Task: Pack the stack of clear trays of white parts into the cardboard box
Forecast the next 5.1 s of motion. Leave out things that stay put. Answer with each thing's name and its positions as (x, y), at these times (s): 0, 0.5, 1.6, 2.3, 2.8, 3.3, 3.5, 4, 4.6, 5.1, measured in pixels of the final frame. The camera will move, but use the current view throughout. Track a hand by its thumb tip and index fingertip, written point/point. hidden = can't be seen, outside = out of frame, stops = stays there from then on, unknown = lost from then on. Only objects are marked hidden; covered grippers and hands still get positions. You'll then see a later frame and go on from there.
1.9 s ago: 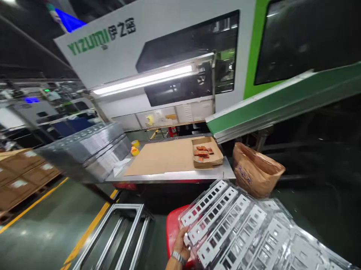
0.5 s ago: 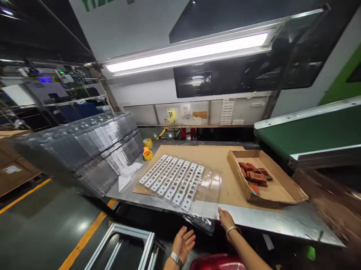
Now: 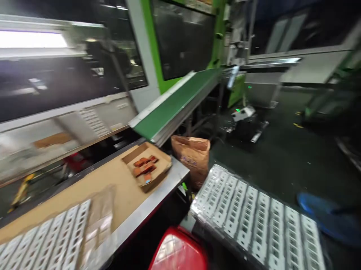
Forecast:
stack of clear trays of white parts: (257, 221) (275, 228) (294, 257) (291, 256) (281, 248) (279, 246) (280, 246) (283, 248) stops

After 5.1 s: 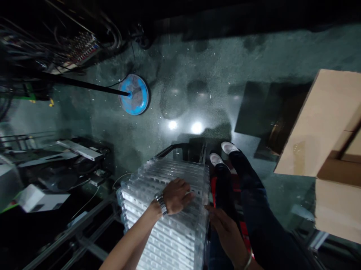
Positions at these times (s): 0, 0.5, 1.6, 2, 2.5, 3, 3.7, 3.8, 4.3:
stack of clear trays of white parts: (164, 223) (164, 220) (163, 214) (164, 211) (165, 209) (164, 211) (165, 221) (165, 222) (165, 224)
left hand: (193, 193)/(189, 194) (190, 196)/(187, 196) (190, 198)/(190, 196) (189, 200)/(190, 196) (189, 200)/(190, 197) (193, 195)/(193, 193) (193, 203)/(196, 194) (192, 204)/(195, 196) (192, 205)/(195, 199)
right hand: (210, 215)/(205, 209) (210, 192)/(205, 196) (212, 184)/(209, 185) (215, 178)/(212, 179) (212, 177)/(208, 178) unknown

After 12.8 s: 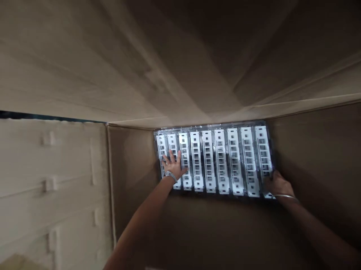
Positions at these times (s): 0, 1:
left hand: (187, 170)/(179, 152) (182, 146)/(175, 130)
right hand: (268, 177)/(270, 177) (252, 190)/(267, 175)

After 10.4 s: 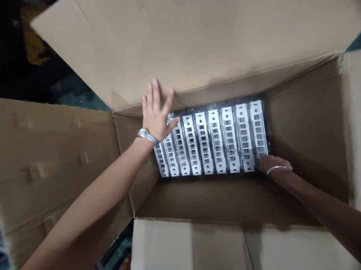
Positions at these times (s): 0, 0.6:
left hand: (177, 116)/(168, 92) (167, 141)/(164, 120)
right hand: (257, 160)/(258, 161) (210, 132)/(211, 113)

